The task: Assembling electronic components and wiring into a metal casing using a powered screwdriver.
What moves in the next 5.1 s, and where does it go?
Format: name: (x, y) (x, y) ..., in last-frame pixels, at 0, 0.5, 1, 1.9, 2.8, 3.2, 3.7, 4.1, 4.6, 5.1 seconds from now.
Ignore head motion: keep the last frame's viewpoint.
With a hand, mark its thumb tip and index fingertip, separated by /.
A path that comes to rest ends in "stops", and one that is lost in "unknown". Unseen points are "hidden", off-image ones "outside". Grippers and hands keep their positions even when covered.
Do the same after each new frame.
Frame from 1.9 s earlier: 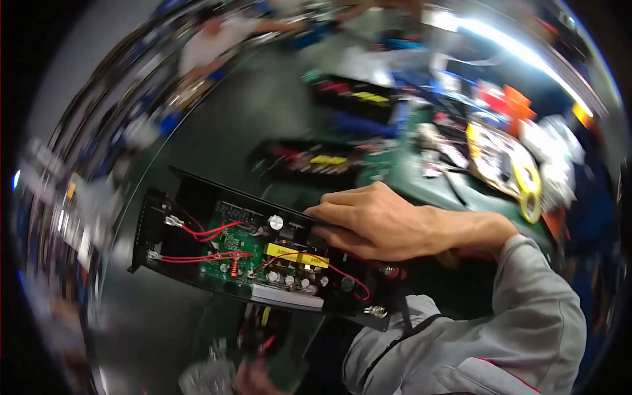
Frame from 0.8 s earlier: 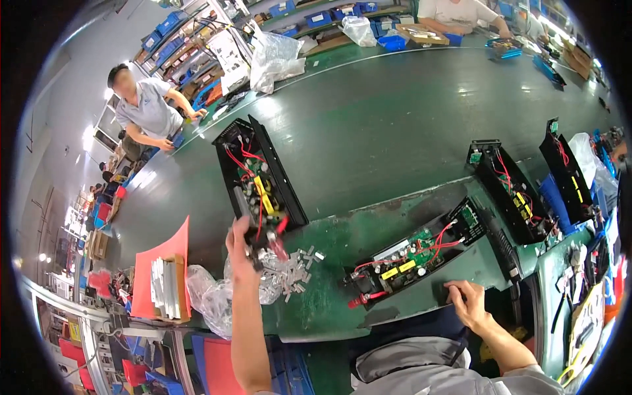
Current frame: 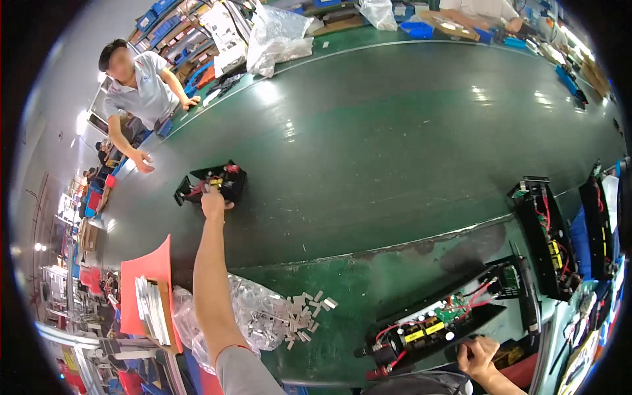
open black inverter casing with circuit board: (212, 185) (94, 138) stops
metal tweezers: hidden (213, 198) (338, 386) hidden (340, 341) (340, 344) hidden hidden hidden outside
left hand: (208, 182)/(216, 193) (221, 172)/(226, 180) (258, 330)/(261, 341) (319, 348)/(304, 337) (338, 342)/(336, 332) (337, 345)/(336, 334) (297, 343)/(288, 336) (262, 332)/(247, 327) (241, 329)/(233, 324) (415, 388)/(414, 380)
right hand: (460, 348)/(462, 347) (458, 353)/(460, 353) outside (443, 345)/(451, 341) (453, 334)/(459, 336) (457, 335)/(465, 335) (447, 348)/(451, 351) (438, 354)/(448, 359) (440, 358)/(451, 362) (430, 390)/(432, 380)

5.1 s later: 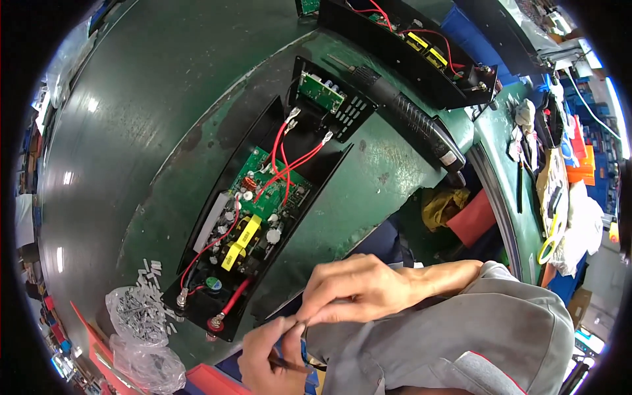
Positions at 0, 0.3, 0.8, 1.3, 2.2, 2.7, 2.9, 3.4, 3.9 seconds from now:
black electric screwdriver: (407, 117) (407, 117) (407, 117) (407, 117) (389, 252) (370, 261) (365, 268) stops
metal tweezers: (281, 361) (264, 346) (240, 288) (237, 278) (277, 260) (250, 268) (247, 270) (261, 260) (262, 259)
small metal clamp plate: (296, 321) (332, 275) (303, 241) (291, 232) hidden hidden hidden hidden hidden
left hand: (289, 330)/(276, 321) (221, 390)/(243, 315) (249, 283)/(237, 269) (245, 271)/(236, 263) (288, 240)/(280, 230) (266, 240)/(262, 237) (262, 248)/(253, 241) (270, 245)/(261, 238) (270, 245)/(262, 241)
right hand: (315, 324)/(300, 313) (334, 281)/(329, 271) (315, 243)/(300, 233) (359, 205)/(357, 179) (400, 291)/(401, 268) (397, 286)/(386, 266) (400, 279)/(379, 267) (404, 275)/(381, 271) (399, 277)/(380, 271)

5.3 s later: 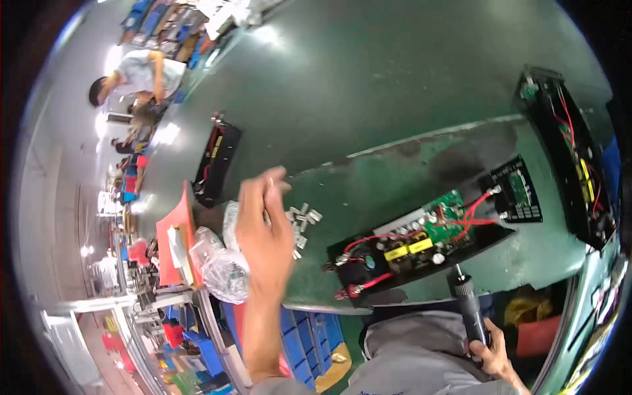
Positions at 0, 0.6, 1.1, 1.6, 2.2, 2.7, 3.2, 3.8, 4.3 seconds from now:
open black inverter casing with circuit board: (216, 161) (209, 161) (182, 123) (173, 326) hidden hidden hidden hidden hidden
black electric screwdriver: (471, 314) (475, 302) (479, 298) (480, 292) (465, 311) (454, 315) (450, 327) (452, 322) (454, 322)
metal tweezers: hidden hidden (186, 135) hidden hidden (344, 324) (440, 287) (437, 285) (434, 290)
left hand: (273, 189)/(276, 177) (210, 173)/(201, 169) (184, 142)/(175, 139) (185, 352)/(179, 353) (252, 347)/(246, 348) (364, 301)/(353, 286) (432, 277)/(433, 264) stops
right hand: (467, 349)/(469, 333) (461, 337)/(474, 313) (465, 332)/(476, 314) (470, 329)/(473, 314) (455, 342)/(459, 337) (444, 350)/(452, 331) (443, 361)/(449, 338) (474, 336)/(445, 337) (474, 330)/(444, 346)

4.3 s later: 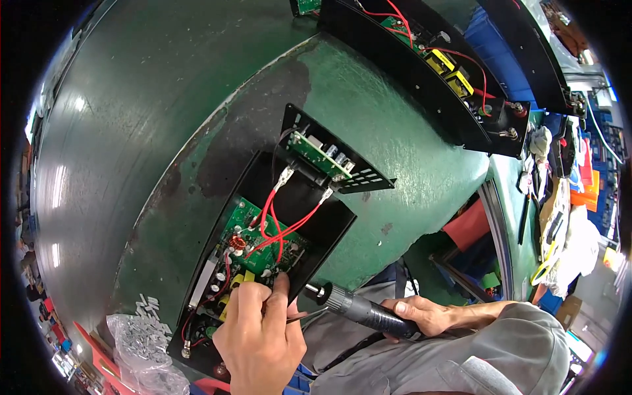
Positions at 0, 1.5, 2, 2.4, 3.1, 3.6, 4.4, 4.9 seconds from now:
open black inverter casing with circuit board: (259, 257) (259, 257) (249, 266) (252, 249) (270, 258) (252, 261) (259, 271) (259, 271)
black electric screwdriver: (363, 311) (382, 152) stops
metal tweezers: (304, 315) (179, 271) (192, 259) (200, 248) (215, 304) (275, 343) (294, 389) (299, 365)
left hand: (291, 300)/(282, 282) (178, 276)/(172, 276) (207, 248)/(171, 276) (205, 248)/(196, 275) (232, 304)/(212, 302) (277, 324)/(256, 328) outside/(275, 356) (288, 374)/(276, 369)
right hand: (395, 303)/(374, 328) (355, 295)/(343, 293) (380, 297)/(373, 295) (399, 288)/(397, 282) (393, 297)/(416, 226) (327, 140)/(311, 111) (328, 381)/(303, 376) (299, 317)/(277, 317)

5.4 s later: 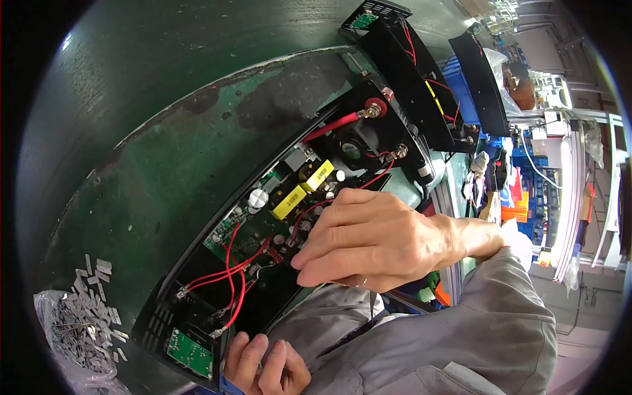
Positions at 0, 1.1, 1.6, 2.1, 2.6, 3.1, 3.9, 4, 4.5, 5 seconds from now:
metal tweezers: (346, 284) (339, 261) (310, 259) (277, 223) (324, 208) (349, 321) (281, 379) (277, 381) outside (269, 327)
small metal clamp plate: hidden hidden hidden hidden hidden hidden hidden hidden (65, 271) (355, 272)
left hand: (283, 348)/(274, 347) (282, 345)/(276, 345) (281, 339)/(274, 338) (283, 345)/(274, 343) (285, 346)/(276, 343) (333, 337)/(328, 326) (289, 366)/(278, 372) (281, 368)/(271, 373) (257, 384)/(250, 381) (283, 329)/(253, 305)
right hand: (331, 284)/(301, 275) (328, 261)/(308, 256) (304, 262)/(294, 254) (293, 256)/(289, 243) (319, 238)/(302, 224) (381, 309)/(369, 311) (111, 321)/(104, 313) (101, 292)/(97, 285) (83, 285)/(73, 268) (368, 261)/(352, 259)

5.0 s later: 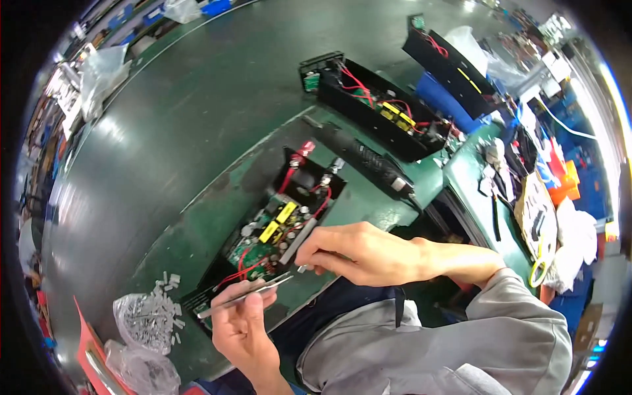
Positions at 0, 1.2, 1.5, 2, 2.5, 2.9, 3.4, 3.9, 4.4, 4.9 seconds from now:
black electric screwdriver: (367, 161) (395, 253) (357, 294) (368, 293) (382, 304) (376, 296) (380, 301) hidden hidden hidden
metal tweezers: (245, 295) (255, 260) (257, 254) (261, 255) (284, 275) (285, 279) (293, 264) (297, 271) (284, 249) (282, 248)
left hand: (248, 295)/(241, 284) (270, 247)/(266, 243) (268, 246)/(262, 241) (272, 247)/(264, 241) (290, 263)/(286, 254) (297, 263)/(292, 255) (299, 263)/(293, 251) (284, 280)/(280, 271) (304, 248)/(296, 241) (304, 246)/(298, 241)
right hand: (312, 260)/(302, 259) (403, 304)/(399, 279) (388, 323)/(373, 292) (391, 276)/(366, 318) (403, 293)/(385, 327) (410, 300)/(387, 327) (401, 330)/(387, 322) (410, 335)/(393, 318) (409, 327)/(391, 313) (408, 332)/(391, 316)

